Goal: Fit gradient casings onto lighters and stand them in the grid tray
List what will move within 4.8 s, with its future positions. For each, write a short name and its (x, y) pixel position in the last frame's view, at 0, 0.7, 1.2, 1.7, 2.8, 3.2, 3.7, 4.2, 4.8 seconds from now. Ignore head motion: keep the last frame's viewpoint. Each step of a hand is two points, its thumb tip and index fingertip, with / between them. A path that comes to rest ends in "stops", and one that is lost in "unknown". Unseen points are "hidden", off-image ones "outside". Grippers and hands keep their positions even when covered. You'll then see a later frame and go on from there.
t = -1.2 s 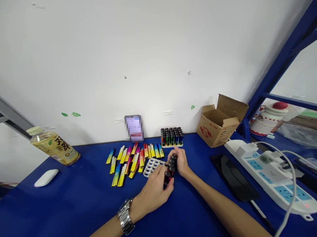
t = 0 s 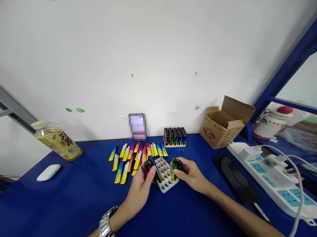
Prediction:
white grid tray: (165, 176) (165, 176) (165, 176) (176, 181) (138, 195) (142, 193) stops
bunch of red, pink and blue lighters: (150, 169) (170, 178) (154, 165) (156, 164) (150, 167) stops
bunch of green lighters: (177, 169) (176, 158) (172, 155) stops
red-gold gradient lighter: (149, 149) (149, 149) (149, 149) (149, 149) (149, 149) (148, 148) (159, 144) (168, 148) (146, 158)
left hand: (155, 166)/(157, 167) (174, 180)/(172, 182) (159, 165)/(156, 168) (156, 161)/(156, 161) (124, 158)/(124, 160) (130, 156)/(131, 159) (130, 160)/(133, 161) (130, 159)/(133, 160) (129, 160)/(132, 163)
right hand: (172, 171)/(169, 168) (171, 154)/(178, 159) (173, 150)/(174, 152) (168, 186)/(171, 177) (131, 191)/(136, 184) (148, 148)/(152, 148) (156, 147)/(157, 146) (168, 140)/(167, 150) (140, 159)/(142, 162)

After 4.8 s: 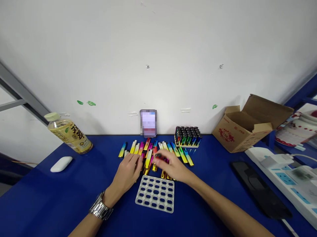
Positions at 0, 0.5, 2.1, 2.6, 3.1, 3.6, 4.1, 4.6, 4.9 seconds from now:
red-gold gradient lighter: (159, 158) (146, 173) (143, 175) stops
red-gold gradient lighter: (155, 153) (155, 153) (164, 149) (172, 147) (164, 155) (150, 166) (146, 179) (143, 178) (142, 179)
pink-gold gradient lighter: hidden hidden (131, 153) (132, 158) (134, 162) (133, 161) (133, 160) (131, 156) (131, 179)
left hand: (140, 158)/(143, 160) (140, 158)/(140, 163) (131, 150)/(133, 155) unknown
right hand: (154, 159)/(155, 162) (140, 176)/(146, 182) (162, 150)/(160, 149) (175, 138)/(167, 149) unknown

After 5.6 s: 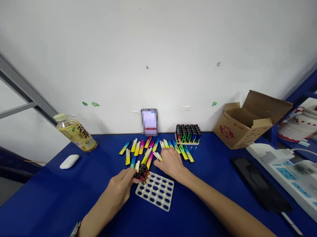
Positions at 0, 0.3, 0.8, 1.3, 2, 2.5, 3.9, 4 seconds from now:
white grid tray: (156, 191) (156, 191) (156, 191) (158, 187) (157, 178) (155, 180) stops
pink-gold gradient lighter: (139, 176) (142, 175) (142, 176) (143, 174) (142, 171) stops
gold gradient lighter: (158, 156) (167, 150) (167, 150) (176, 150) (174, 151) (151, 174) (141, 175) (141, 175)
left hand: (129, 175)/(139, 177) (135, 174)/(140, 179) (137, 177)/(140, 177) (148, 178)/(150, 167) (148, 173)/(147, 163) (137, 155)/(140, 155) (137, 139)/(136, 151) (136, 138)/(137, 151)
right hand: (159, 159)/(161, 159) (161, 150)/(164, 151) (166, 144)/(163, 146) (174, 142)/(174, 155) (171, 140)/(170, 155) (145, 179)/(152, 180) (168, 158)/(170, 160) (165, 154)/(168, 157)

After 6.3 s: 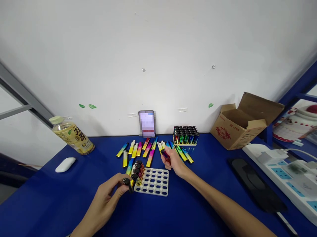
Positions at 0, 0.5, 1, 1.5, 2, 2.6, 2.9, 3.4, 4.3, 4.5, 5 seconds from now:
white grid tray: (152, 182) (151, 184) (151, 184) (158, 180) (165, 179) (164, 175) stops
blue-gold gradient lighter: (128, 184) (132, 183) (133, 183) (142, 179) (151, 176) stops
pink-gold gradient lighter: (165, 155) (150, 161) (149, 163) (150, 164) (158, 161) stops
blue-gold gradient lighter: (155, 144) (155, 144) (155, 144) (155, 144) (155, 144) (155, 144) (155, 144) (155, 138) (165, 140) (169, 141) (170, 141)
left hand: (128, 182)/(130, 180) (130, 182)/(131, 187) (134, 184)/(131, 189) (142, 181)/(138, 186) (152, 179)/(149, 185) (136, 135)/(136, 132) (140, 129)/(142, 128) (139, 126)/(141, 124) (146, 142)/(146, 143) (147, 141)/(148, 141) (148, 141)/(145, 146)
right hand: (162, 147)/(165, 161) (147, 162)/(149, 166) (143, 166)/(152, 171) (150, 168)/(156, 171) (159, 163)/(163, 168) (161, 147)/(162, 154) (159, 143)/(158, 145) (155, 140)/(155, 139) unknown

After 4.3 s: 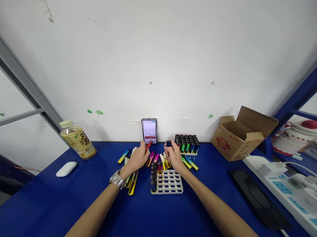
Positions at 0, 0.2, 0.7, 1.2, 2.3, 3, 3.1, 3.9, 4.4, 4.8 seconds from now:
red-gold gradient lighter: (148, 146) (148, 147) (146, 149) (144, 152) (148, 148) (162, 174) (162, 176) hidden hidden (163, 177)
blue-gold gradient lighter: (169, 148) (172, 149) (173, 150) (164, 152) (161, 172) hidden hidden hidden hidden hidden
left hand: (148, 150)/(148, 150) (150, 149)/(151, 148) (151, 148)/(148, 153) (149, 149)/(144, 158) (149, 149)/(150, 145) (165, 176)/(165, 175) (165, 177)/(165, 176) (176, 201)/(181, 194) (175, 194)/(181, 190) (164, 171)/(165, 174)

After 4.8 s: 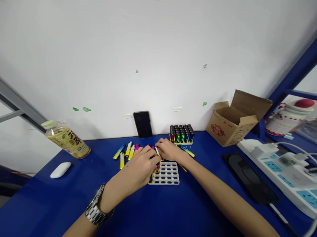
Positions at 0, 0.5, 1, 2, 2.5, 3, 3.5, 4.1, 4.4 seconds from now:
pink-gold gradient lighter: (146, 152) (146, 152) (146, 152) (144, 140) (148, 147) (152, 156) (159, 169) (154, 164) (153, 166)
gold gradient lighter: (158, 151) (158, 152) (158, 149) (172, 147) (171, 143) (165, 143) (166, 155) (158, 177) (157, 178)
left hand: (157, 163)/(159, 166) (159, 166)/(159, 168) (139, 123)/(138, 124) (147, 141)/(146, 139) unknown
right hand: (158, 148)/(157, 150) (157, 148)/(157, 149) (157, 146)/(155, 145) (170, 136)/(171, 152) (170, 138)/(172, 151) (164, 138)/(161, 143) (165, 153)/(166, 154) (164, 178)/(164, 181) (162, 182)/(163, 184)

